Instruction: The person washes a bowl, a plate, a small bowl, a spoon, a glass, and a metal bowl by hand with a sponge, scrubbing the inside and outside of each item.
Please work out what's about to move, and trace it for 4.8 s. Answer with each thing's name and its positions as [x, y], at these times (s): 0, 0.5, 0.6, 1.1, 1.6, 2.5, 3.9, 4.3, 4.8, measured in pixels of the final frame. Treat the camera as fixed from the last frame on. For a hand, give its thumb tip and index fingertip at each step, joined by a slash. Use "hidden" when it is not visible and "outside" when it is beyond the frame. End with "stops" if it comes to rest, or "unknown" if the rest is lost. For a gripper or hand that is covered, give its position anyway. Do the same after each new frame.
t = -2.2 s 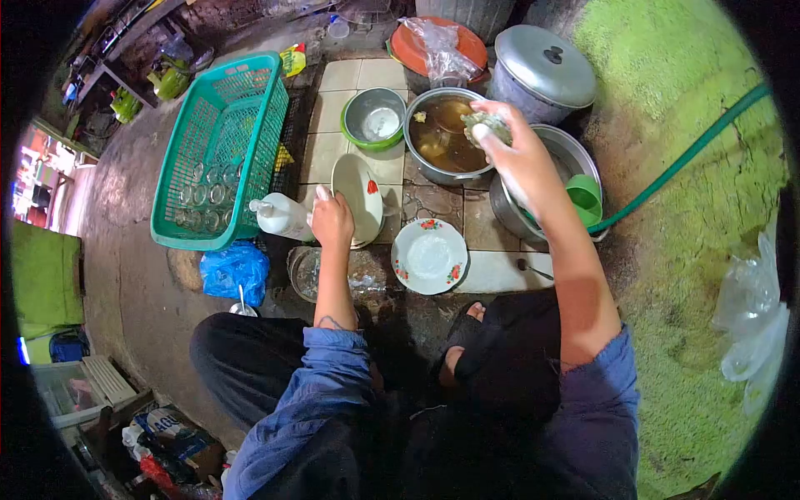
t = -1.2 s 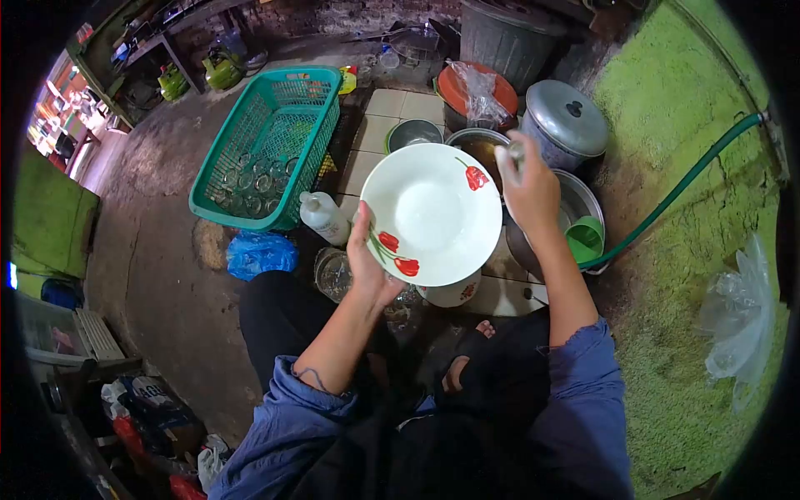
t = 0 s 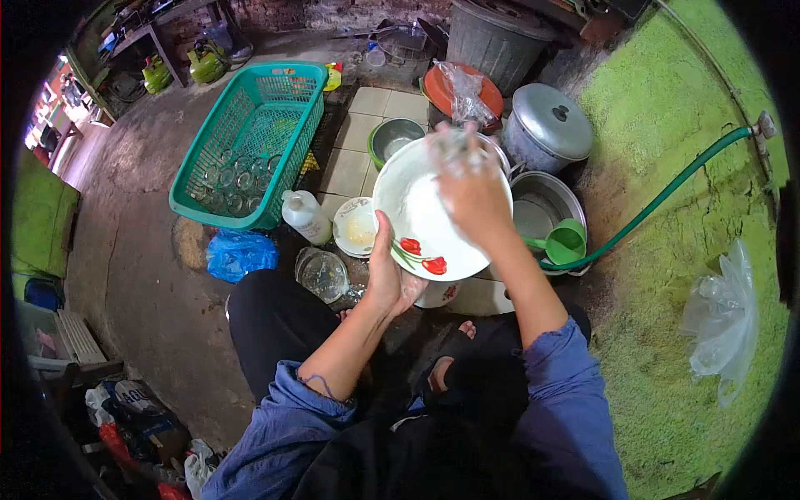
soapy green sponge: [458, 150] [480, 152] [464, 166] [413, 201] [405, 206] [490, 146] [471, 148] hidden hidden
white bowl with red tulips: [440, 210] [451, 211] [455, 213] [434, 198] [428, 194] [419, 206] [438, 225] [457, 246] [441, 214]
left hand: [379, 210]/[428, 203] [385, 215]/[433, 206] [388, 219]/[430, 208] [371, 212]/[408, 194] [361, 209]/[402, 195] [363, 210]/[401, 199] [406, 218]/[403, 211] [423, 227]/[419, 228] [401, 215]/[395, 201]
right hand: [440, 180]/[433, 137] [450, 171]/[470, 128] [430, 188]/[457, 143] [398, 231]/[398, 184] [405, 246]/[388, 198] [473, 156]/[480, 117] [509, 164]/[476, 148] [481, 184]/[446, 178] [477, 201]/[439, 194]

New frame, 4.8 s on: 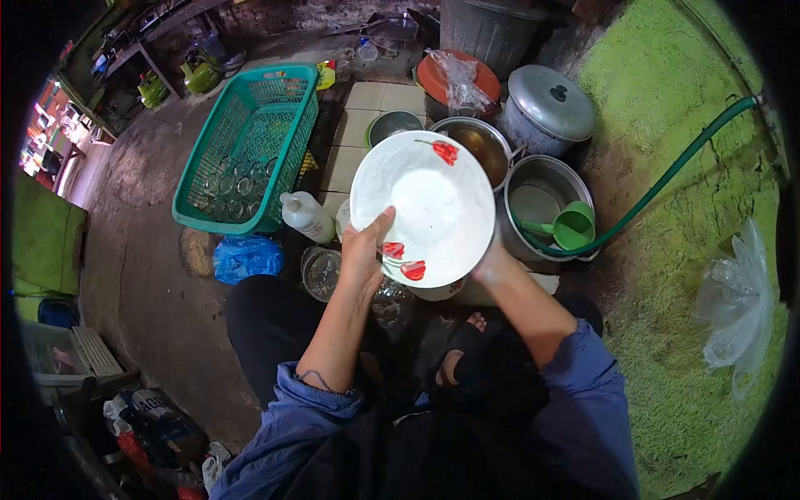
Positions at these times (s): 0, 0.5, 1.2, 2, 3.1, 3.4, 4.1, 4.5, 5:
soapy green sponge: hidden hidden [487, 168] [481, 171] [477, 179] [463, 179] [483, 167] [494, 159] [429, 163]
white bowl with red tulips: [422, 209] [405, 230] [418, 293] [438, 277] stops
white plate with pink rose and gray swirls: [344, 219] [344, 219] [344, 219] [344, 219] [368, 218] [341, 248] [421, 201] [415, 221] [401, 216]
left hand: [391, 210]/[386, 196] [373, 219]/[377, 204] [397, 295]/[390, 294] [364, 255]/[368, 257] [354, 239]/[346, 236] [345, 269]/[349, 267] [366, 207]/[373, 203] [351, 213]/[388, 194] [347, 217]/[395, 191]
right hand: [469, 191]/[429, 186] [462, 174]/[447, 187] [462, 172]/[476, 166] [467, 174]/[474, 162] [465, 180]/[470, 170] [451, 182]/[456, 173] [450, 175]/[443, 163] [482, 144]/[489, 156] [407, 196]/[392, 157]

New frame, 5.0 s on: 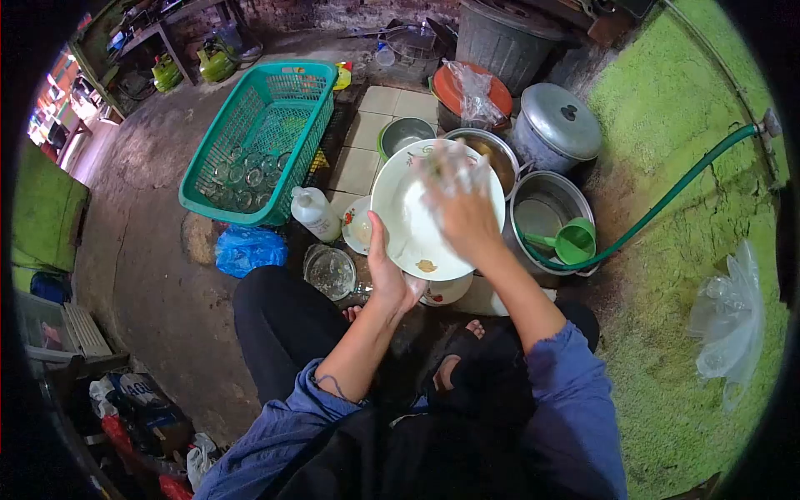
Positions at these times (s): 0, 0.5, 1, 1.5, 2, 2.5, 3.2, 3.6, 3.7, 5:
soapy green sponge: [450, 167] [456, 168] [407, 212] [399, 233] [476, 183] [516, 150] [454, 172] [432, 289] [457, 279] [491, 187]
white plate with pink rose and gray swirls: [436, 210] [457, 211] [442, 204] [422, 196] [426, 194] [428, 194] [446, 243] [425, 200] [420, 191] [426, 215]
left hand: [370, 212]/[415, 192] [387, 215]/[431, 199] [373, 221]/[406, 197] [350, 212]/[387, 191] [352, 199]/[399, 178] [349, 194]/[392, 181] [437, 229]/[449, 221] [392, 199]/[385, 185] [385, 195]/[372, 183] [392, 212]/[379, 200]
right hand: [426, 197]/[416, 158] [428, 188]/[433, 146] [397, 242]/[398, 190] [396, 260]/[389, 227] [456, 209]/[454, 186] [506, 162]/[500, 144] [467, 181]/[442, 166] [444, 223]/[416, 219] [469, 204]/[436, 202] [473, 190]/[470, 181]

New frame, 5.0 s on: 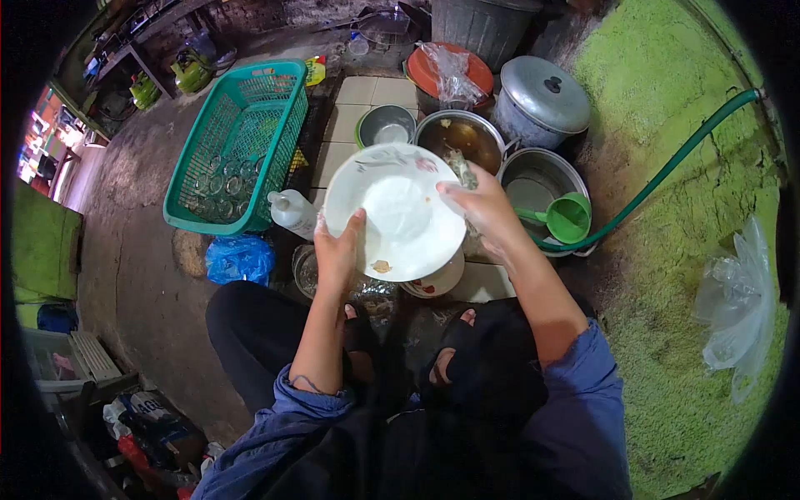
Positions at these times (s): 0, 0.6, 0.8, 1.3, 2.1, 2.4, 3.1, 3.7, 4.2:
soapy green sponge: [464, 174] [450, 166] [457, 165] [465, 154] [465, 163] [462, 164] [452, 169] [455, 177] hidden
white plate with pink rose and gray swirls: [395, 211] [418, 290] [420, 281] [432, 272] stops
scalloped white plate with red flower clusters: [355, 220] [355, 220] [355, 220] [355, 220] [358, 218] [357, 220] [348, 235] [367, 215] [395, 218]
left hand: [360, 211]/[347, 199] [400, 281]/[390, 280] [401, 274]/[394, 283] [379, 252]/[380, 257] [356, 241]/[343, 248] [351, 240]/[340, 247] [339, 255]/[332, 254] [354, 235]/[357, 229] [331, 226]/[361, 204]
right hand: [443, 180]/[441, 169] [437, 176]/[451, 149] [447, 174]/[460, 146] [455, 160]/[466, 134] [459, 172]/[462, 141] [455, 172]/[460, 142] [443, 178]/[447, 150] [443, 172]/[458, 169] [430, 182]/[443, 193]

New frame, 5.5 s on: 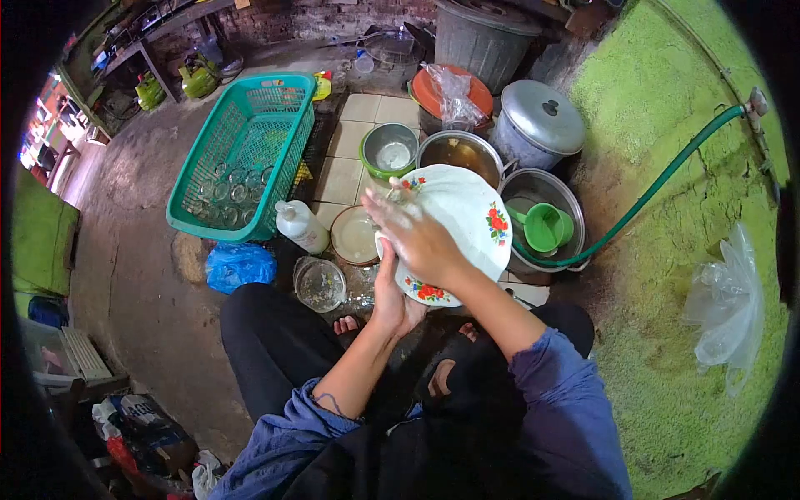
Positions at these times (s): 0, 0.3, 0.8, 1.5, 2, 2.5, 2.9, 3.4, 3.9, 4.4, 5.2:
soapy green sponge: [398, 204] [464, 184] [435, 182] [428, 173] [472, 155] [476, 178] [479, 197] [483, 224] hidden hidden [458, 206]
scalloped white plate with red flower clusters: [446, 234] [439, 235] [406, 215] [407, 208] [401, 204] [445, 257] [411, 242] [399, 205] [446, 250] [401, 215] [421, 269]
left hand: [382, 240]/[423, 226] [386, 241]/[424, 229] [345, 227]/[383, 206] [341, 218]/[379, 194] [332, 215]/[367, 198] [413, 238]/[419, 232] [401, 236]/[418, 230] [365, 216]/[357, 204] [409, 228]/[415, 226] [367, 219]/[369, 210] [401, 247]/[397, 231]
right hand: [398, 227]/[376, 190] [438, 192]/[462, 159] [432, 197]/[424, 162] [426, 197]/[413, 165] [465, 167]/[454, 132] [471, 168]/[439, 142] [420, 213]/[397, 217] [481, 172]/[453, 152] [464, 175]/[424, 169] [461, 189]/[419, 183] [436, 198]/[424, 193]

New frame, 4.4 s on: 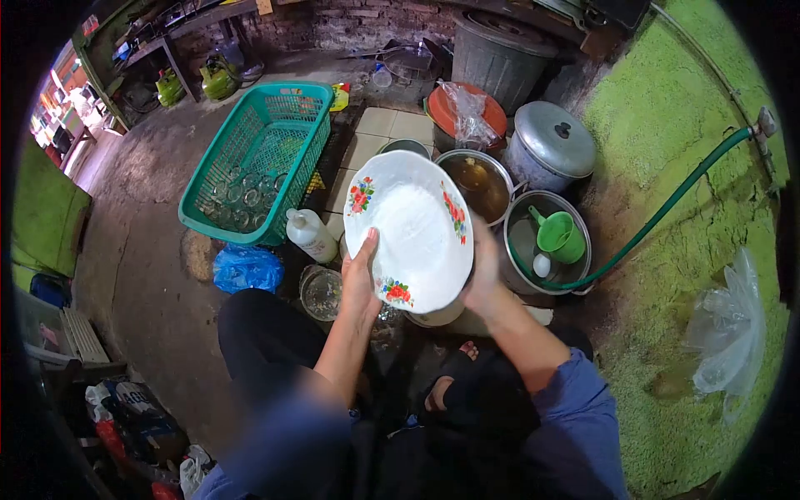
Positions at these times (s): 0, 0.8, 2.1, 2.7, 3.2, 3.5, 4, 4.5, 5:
soapy green sponge: hidden [464, 225] [494, 205] [479, 211] [468, 219] [455, 215] [430, 231] [398, 250] [436, 198]
scalloped white plate with red flower clusters: [409, 231] [425, 285] [434, 298] [434, 298] [434, 298] [434, 298] [434, 298] hidden hidden
beige plate with brown rim: [368, 244] [368, 244] [368, 244] [373, 239] [351, 274] [375, 256] [412, 240] [422, 245] [441, 252]
left hand: [375, 233]/[378, 224] [407, 263]/[404, 246] [370, 280]/[373, 278] [364, 264]/[349, 259] [349, 295]/[351, 293] [362, 277]/[364, 273] [348, 244]/[373, 228] [354, 244]/[402, 231] [379, 249]/[425, 241]
right hand: [468, 209]/[428, 201] [443, 217]/[432, 210] [485, 197]/[485, 203] [472, 207]/[476, 208] [457, 213]/[461, 214] [445, 216]/[454, 204] [443, 217]/[444, 211] [393, 272]/[386, 233] [411, 236]/[394, 199]

